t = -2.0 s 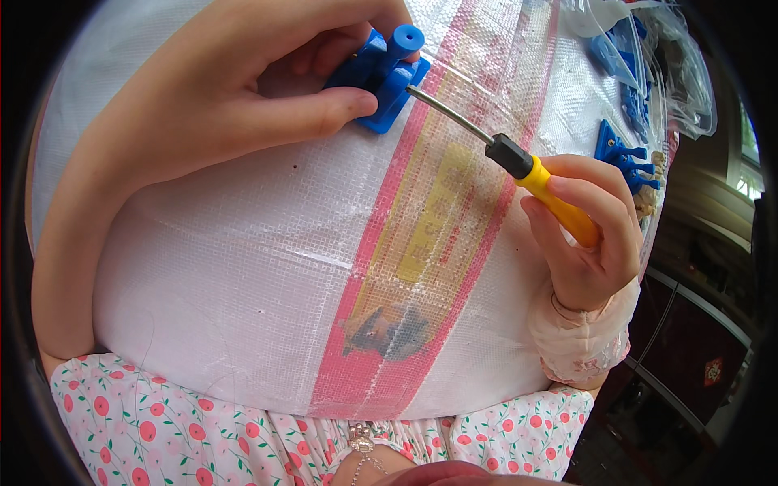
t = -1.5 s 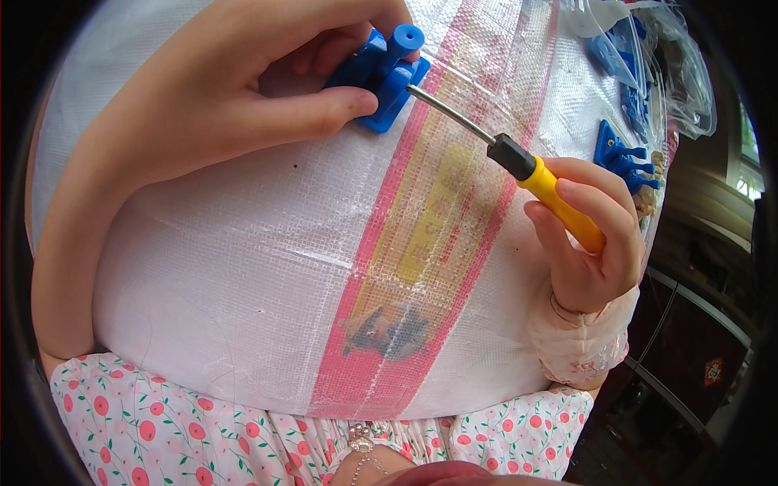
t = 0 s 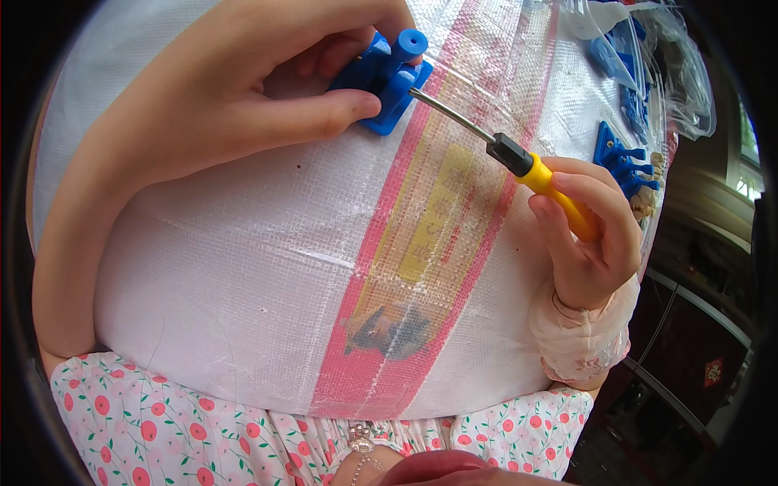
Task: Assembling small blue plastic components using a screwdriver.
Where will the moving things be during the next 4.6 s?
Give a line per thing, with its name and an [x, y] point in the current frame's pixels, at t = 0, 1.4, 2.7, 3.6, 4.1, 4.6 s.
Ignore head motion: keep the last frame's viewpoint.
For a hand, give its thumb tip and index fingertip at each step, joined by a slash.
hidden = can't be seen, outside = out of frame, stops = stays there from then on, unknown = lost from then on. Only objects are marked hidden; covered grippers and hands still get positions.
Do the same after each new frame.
left hand: [367, 130]/[396, 73] [335, 104]/[390, 66] [340, 106]/[391, 71] stops
right hand: [528, 198]/[549, 175] [526, 212]/[550, 182] [521, 207]/[543, 186] [521, 208]/[534, 181] stops

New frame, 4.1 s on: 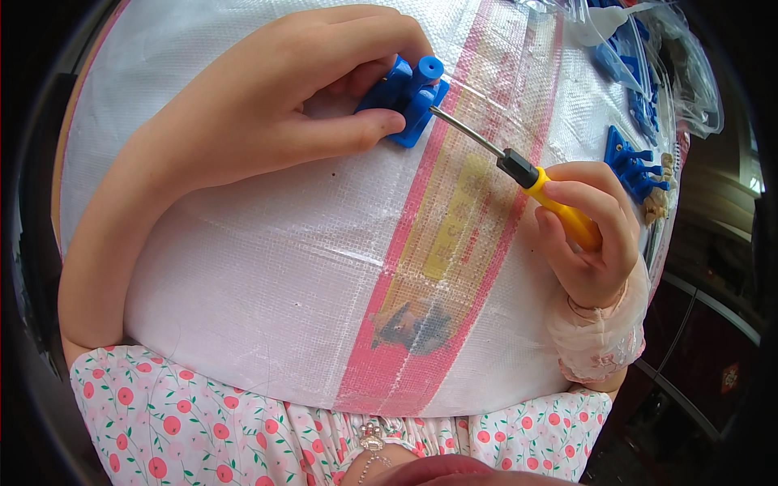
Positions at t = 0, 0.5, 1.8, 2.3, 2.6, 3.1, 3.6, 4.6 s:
left hand: [368, 119]/[414, 86] [372, 118]/[415, 83] [400, 141]/[420, 92] [396, 139]/[420, 91] [391, 136]/[410, 90] [402, 139]/[422, 90] [389, 134]/[407, 89] [392, 135]/[412, 88]

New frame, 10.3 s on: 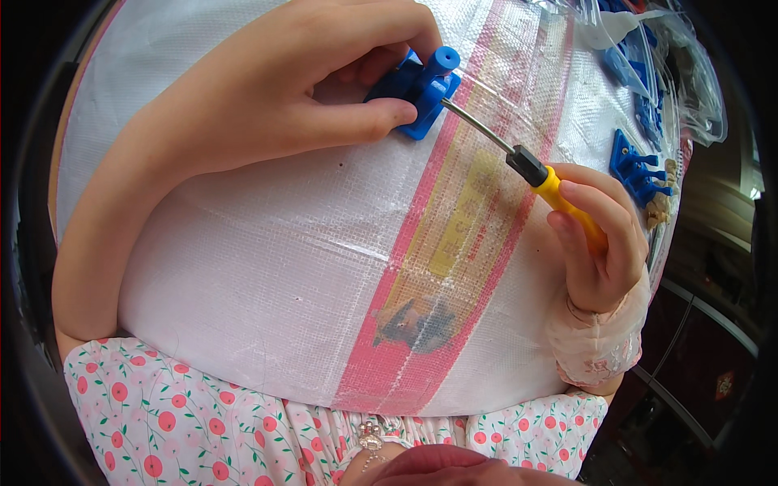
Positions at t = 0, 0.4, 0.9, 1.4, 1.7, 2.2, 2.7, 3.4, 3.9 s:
left hand: [405, 136]/[419, 86] [410, 134]/[428, 86] [407, 130]/[431, 82] [377, 108]/[422, 75] [378, 107]/[422, 75] [378, 108]/[422, 76] [378, 108]/[421, 76] [377, 107]/[420, 76] [407, 135]/[430, 85]
right hand: [543, 213]/[560, 178] [538, 218]/[559, 190] [542, 210]/[558, 193] [541, 221]/[574, 188] [541, 224]/[578, 178] [543, 219]/[569, 185] [544, 217]/[586, 182] [546, 236]/[597, 182] [546, 211]/[572, 185]

